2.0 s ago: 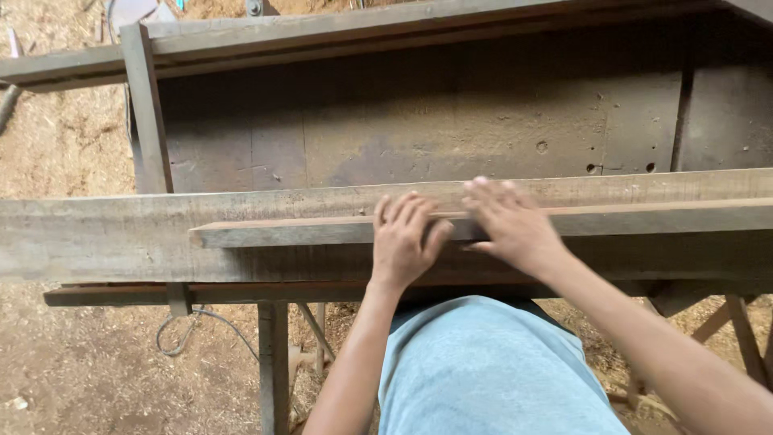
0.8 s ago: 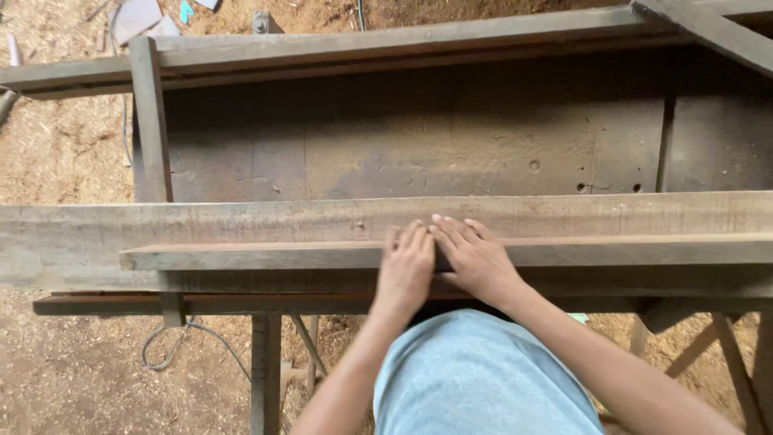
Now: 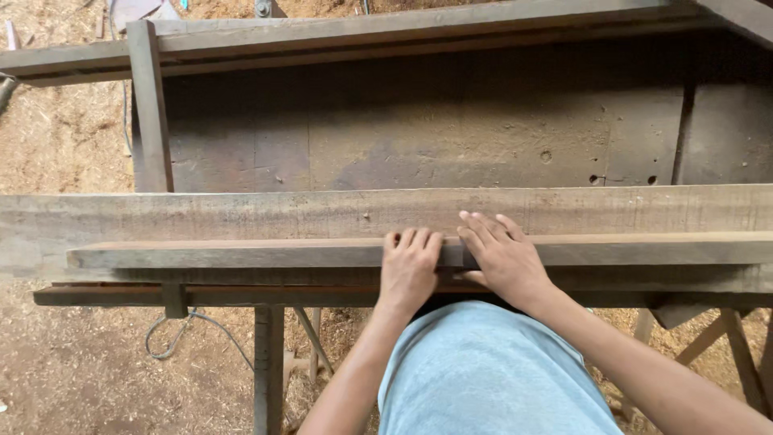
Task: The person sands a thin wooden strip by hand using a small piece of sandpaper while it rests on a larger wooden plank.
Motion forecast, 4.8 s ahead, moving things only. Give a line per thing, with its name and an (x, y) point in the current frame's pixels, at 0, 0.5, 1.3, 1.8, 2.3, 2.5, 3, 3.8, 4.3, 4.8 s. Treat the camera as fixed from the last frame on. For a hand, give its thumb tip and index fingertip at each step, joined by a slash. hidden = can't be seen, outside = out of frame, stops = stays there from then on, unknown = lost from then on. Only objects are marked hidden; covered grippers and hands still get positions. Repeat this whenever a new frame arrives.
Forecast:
thin wooden strip: (429, 253) (408, 256) (370, 256) (378, 250) (368, 244) (369, 246) (365, 260) (380, 256) (363, 243) (400, 236)
small dark piece of sandpaper: (473, 254) (463, 256) (485, 255) (469, 251) (493, 243) (514, 246) (586, 253) (698, 241) (672, 243) (694, 233)
left hand: (429, 257)/(443, 237) (404, 267)/(417, 241) (404, 261)/(420, 242) (417, 262)/(421, 238) (436, 265)/(420, 235) (461, 266)/(444, 229) (479, 277)/(487, 232) (544, 266)/(532, 239) (550, 259)/(529, 230) (546, 251)/(530, 221)
right hand: (459, 276)/(454, 225) (460, 281)/(457, 234) (471, 276)/(463, 220) (473, 269)/(467, 222) (469, 277)/(472, 204) (489, 270)/(507, 212) (549, 290)/(565, 232) (661, 253)/(712, 204) (665, 250)/(674, 215) (687, 222)/(667, 221)

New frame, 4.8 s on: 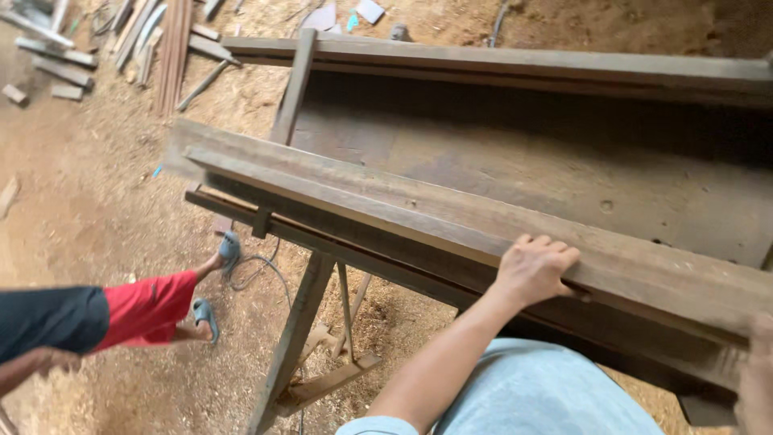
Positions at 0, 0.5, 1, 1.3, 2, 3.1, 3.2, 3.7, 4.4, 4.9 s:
thin wooden strip: (441, 234) (407, 236) (405, 230) (416, 230) (490, 254) (648, 276) (664, 288) (733, 299) (629, 280) (483, 240)
small dark piece of sandpaper: (767, 336) outside (757, 351) (736, 348) (772, 389) outside outside outside outside outside
left hand: (577, 295)/(569, 260) (570, 307)/(577, 277) (709, 354)/(741, 325) (707, 334)/(744, 325) outside outside outside outside outside outside
right hand: (767, 325)/(750, 322) outside (749, 378)/(737, 362) (737, 374)/(738, 332) outside outside outside outside outside outside

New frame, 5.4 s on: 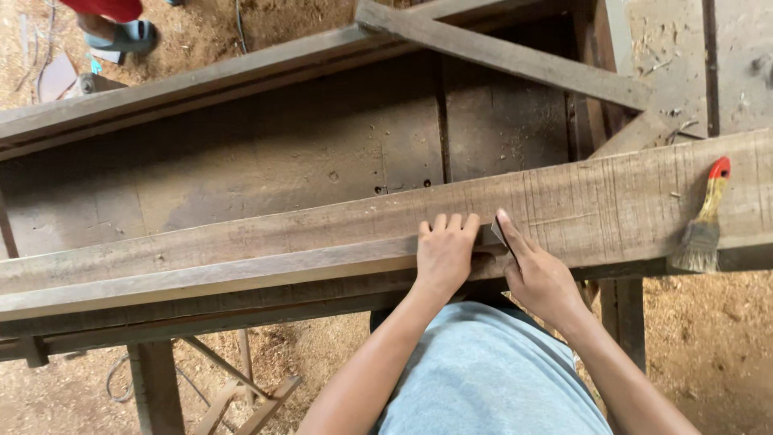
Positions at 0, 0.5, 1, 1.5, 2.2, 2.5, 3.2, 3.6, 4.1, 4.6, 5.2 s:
thin wooden strip: (163, 286) (159, 280) (150, 289) (153, 303) (213, 291) (215, 276) (251, 287) (267, 279) (265, 275) (263, 279) (269, 279)
small dark piece of sandpaper: (502, 238) (510, 220) (477, 217) (473, 243) (524, 226) (519, 212) (527, 234) (539, 233) (557, 230) (518, 238) (504, 239)
left hand: (467, 241)/(472, 223) (457, 247)/(452, 205) (456, 246)/(452, 207) (382, 291)/(356, 237) (443, 274)/(409, 242) (425, 273)/(411, 224) (467, 295)/(443, 237) (453, 281)/(440, 229) (446, 275)/(438, 223) (448, 277)/(440, 222) (474, 276)/(486, 217)
right hand: (512, 265)/(502, 211) (510, 244)/(514, 184) (484, 254)/(494, 218) (474, 277)/(482, 237) (531, 250)/(530, 218) (512, 238)/(527, 196) (500, 255)/(526, 213) (518, 249)/(547, 203) (526, 251)/(554, 219) (506, 253)/(530, 201) (498, 255)/(523, 203)

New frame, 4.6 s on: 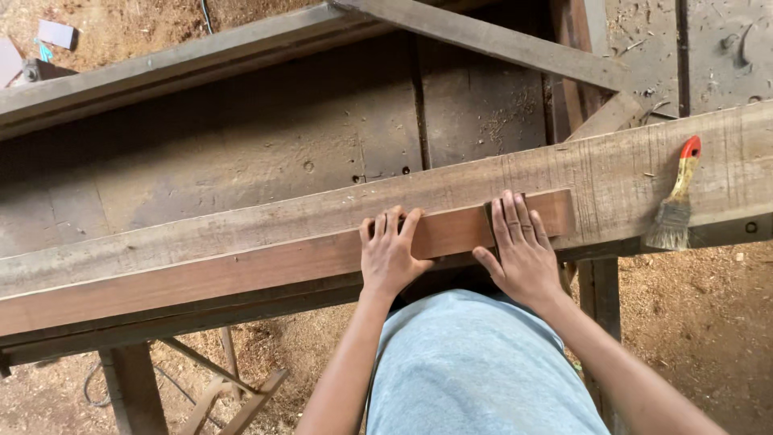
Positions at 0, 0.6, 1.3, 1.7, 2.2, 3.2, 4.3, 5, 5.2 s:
thin wooden strip: (236, 275) (241, 275) (230, 276) (223, 276) (267, 270) (255, 271) (269, 265) (234, 273) (234, 273)
small dark piece of sandpaper: (496, 222) (483, 224) (462, 225) (431, 230) (397, 234) (335, 243) (280, 247) (258, 247) (252, 245)
left hand: (429, 265)/(419, 209) (454, 263)/(464, 202) (434, 267)/(428, 209) (405, 274)/(391, 213) (406, 267)/(448, 249) (322, 271)/(321, 224) (230, 260)/(227, 249) (216, 263)/(217, 252) (216, 259)/(216, 252)
right hand: (485, 238)/(508, 185) (477, 240)/(501, 186) (444, 245)/(458, 197) (411, 247)/(430, 202) (393, 276)/(374, 227) (325, 254)/(328, 239) (272, 261)/(274, 249) (246, 257)/(255, 252) (241, 251)/(252, 247)

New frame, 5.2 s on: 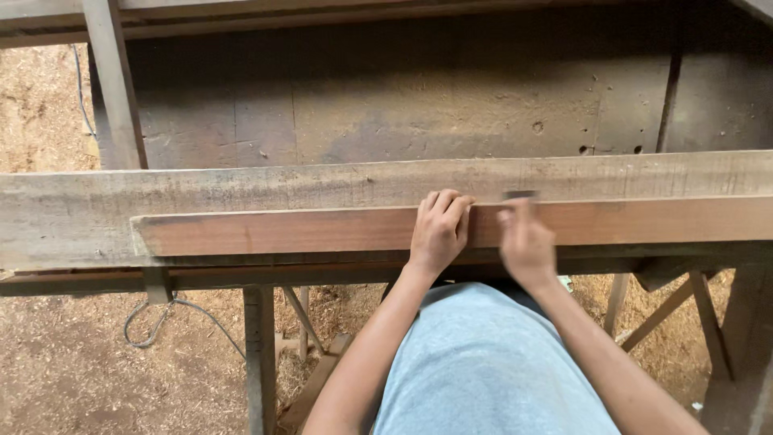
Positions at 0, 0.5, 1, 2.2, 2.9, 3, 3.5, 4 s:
thin wooden strip: (490, 226) (500, 224) (484, 224) (470, 230) (423, 230) (422, 229) (394, 236) (369, 236)
small dark piece of sandpaper: (519, 199) (514, 211) (458, 218) (405, 209) (341, 222) (336, 217) (226, 233) (122, 238)
left hand: (466, 208)/(471, 200) (466, 207)/(471, 200) (404, 233)/(401, 227) (333, 233)/(335, 229) (315, 228)/(313, 229) (304, 230)/(300, 231) (217, 239)/(196, 225) (155, 260)/(137, 243)
right hand: (509, 203)/(508, 201) (500, 225)/(501, 214) (453, 236)/(452, 228) (382, 225)/(382, 225) (338, 242)/(336, 239) (327, 238)/(329, 237) (220, 255)/(216, 243) (105, 263)/(100, 253)

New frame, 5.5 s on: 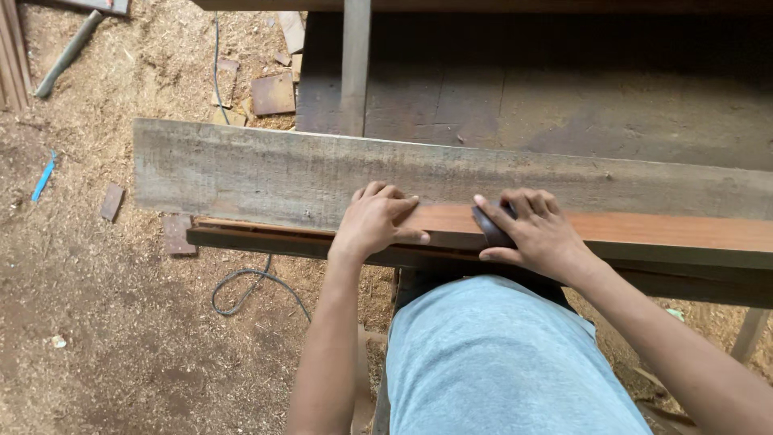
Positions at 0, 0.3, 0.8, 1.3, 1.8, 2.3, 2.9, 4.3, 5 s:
thin wooden strip: (688, 238) (696, 224) (714, 227) (698, 222) (715, 224) (655, 241) (656, 240) (699, 246) (759, 249)
small dark piece of sandpaper: (492, 225) (449, 201) (427, 199) (384, 201) (588, 223) (519, 230) (610, 249) (729, 261) outside
left hand: (425, 244)/(412, 200) (410, 185)/(403, 191) (387, 181)/(398, 186) (346, 202)/(373, 182) (526, 232)/(523, 193) (462, 238)/(471, 209) (581, 235)/(572, 209) (730, 222)/(707, 212) outside
right hand: (484, 262)/(481, 201) (418, 233)/(423, 175) (404, 231)/(408, 174) (369, 233)/(364, 181) (574, 241)/(571, 191) (495, 257)/(506, 200) (574, 277)/(604, 208) (697, 292)/(718, 215) outside

